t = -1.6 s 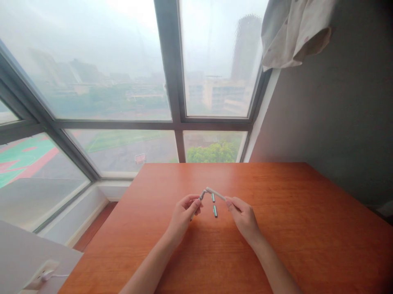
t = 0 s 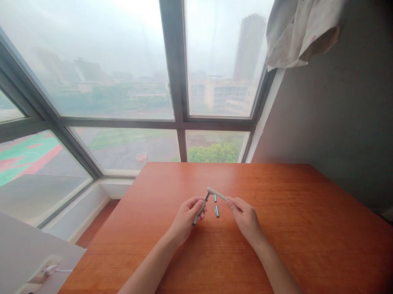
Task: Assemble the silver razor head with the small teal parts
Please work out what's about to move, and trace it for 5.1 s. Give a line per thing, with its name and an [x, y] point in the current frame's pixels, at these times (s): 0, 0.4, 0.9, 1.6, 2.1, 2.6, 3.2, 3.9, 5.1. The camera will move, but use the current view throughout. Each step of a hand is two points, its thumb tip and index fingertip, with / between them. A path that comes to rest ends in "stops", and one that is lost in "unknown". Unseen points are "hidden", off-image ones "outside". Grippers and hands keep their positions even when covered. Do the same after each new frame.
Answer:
silver razor handle: [201, 208] [201, 209] [202, 200] [199, 201] [198, 200] [196, 198] [199, 201] [197, 198] [197, 198]
left hand: [205, 201]/[208, 203] [204, 201]/[207, 203] [204, 204]/[203, 199] [204, 204]/[202, 200] [202, 201]/[201, 198] [200, 200]/[198, 197] [204, 204]/[204, 201] [201, 201]/[201, 198] [199, 197]/[199, 194]
right hand: [229, 202]/[223, 200] [229, 202]/[223, 201] [230, 201]/[223, 201] [229, 202]/[223, 210] [229, 202]/[226, 212] [229, 202]/[225, 212] [230, 201]/[223, 208] [229, 202]/[223, 210] [229, 204]/[224, 200]

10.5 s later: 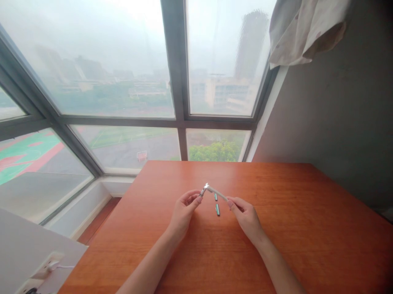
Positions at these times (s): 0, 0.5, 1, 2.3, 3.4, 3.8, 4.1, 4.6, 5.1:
white toothbrush: [227, 200] [230, 197] [229, 198] [256, 203] [259, 207] stops
right hand: [229, 202]/[224, 201] [232, 200]/[226, 199] [233, 199]/[226, 202] [257, 203]/[257, 202] [231, 207]/[227, 203] [221, 216]/[217, 211] [221, 216]/[216, 209] [222, 217]/[219, 212] [223, 217]/[223, 216]

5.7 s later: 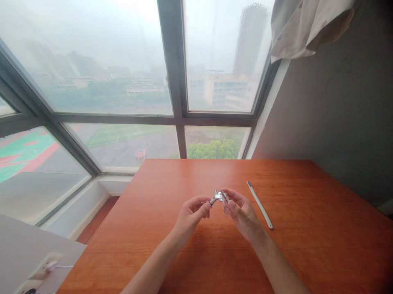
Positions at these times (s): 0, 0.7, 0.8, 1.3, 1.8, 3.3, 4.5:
teal razor cartridge: [225, 198] [224, 197] [224, 197] [225, 198] [227, 201] [228, 205] [228, 206]
left hand: [212, 205]/[214, 202] [213, 204]/[215, 203] [213, 205]/[215, 203] [214, 207]/[216, 205] [214, 209]/[216, 207] [215, 209]/[217, 209] [216, 210]/[218, 213]
right hand: [228, 202]/[222, 191] [227, 203]/[222, 191] [226, 204]/[222, 192] [226, 208]/[223, 192] [229, 212]/[224, 194] [230, 215]/[224, 195] [230, 216]/[226, 198]

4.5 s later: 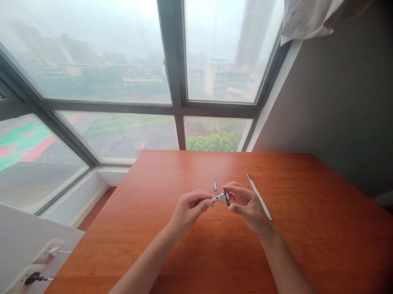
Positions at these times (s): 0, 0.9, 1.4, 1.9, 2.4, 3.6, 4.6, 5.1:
silver razor handle: [214, 199] [214, 200] [213, 200] [212, 198] [213, 198] [209, 201] [246, 187] [247, 189]
teal razor cartridge: [227, 198] [227, 199] [226, 197] [227, 195] [225, 195] [212, 181] [239, 175] [241, 178]
left hand: [214, 202]/[216, 204] [214, 203]/[216, 204] [214, 202]/[216, 204] [213, 200]/[215, 199] [213, 201]/[215, 200] [212, 196]/[215, 191] [212, 198]/[213, 196] [214, 199]/[214, 198]
right hand: [229, 208]/[225, 190] [229, 209]/[224, 190] [228, 208]/[224, 189] [227, 205]/[223, 188] [226, 205]/[223, 188] [215, 195]/[213, 195] [249, 190]/[248, 192] [248, 189]/[248, 192]

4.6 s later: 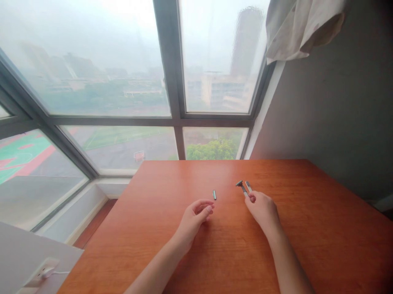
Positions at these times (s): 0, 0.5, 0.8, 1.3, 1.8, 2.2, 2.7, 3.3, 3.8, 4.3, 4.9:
teal razor cartridge: [214, 195] [214, 195] [214, 195] [214, 195] [214, 195] [218, 201] [223, 201] [270, 207] [268, 214] stops
left hand: [213, 207]/[214, 205] [215, 208]/[215, 207] [215, 208]/[215, 207] [215, 209]/[216, 208] [217, 211]/[217, 210] [216, 211]/[217, 210] [216, 211]/[217, 211] [212, 217]/[217, 211] [210, 216]/[216, 210] [216, 217]/[224, 215] [216, 211]/[222, 215]
right hand: [249, 198]/[248, 200] [248, 197]/[249, 200] [250, 198]/[249, 197] [237, 197]/[234, 193] [216, 199]/[215, 190] [218, 205]/[218, 201] [223, 206]/[223, 204] [269, 210]/[269, 207] [266, 207]/[264, 198] [211, 196]/[209, 205] [218, 198]/[219, 209]

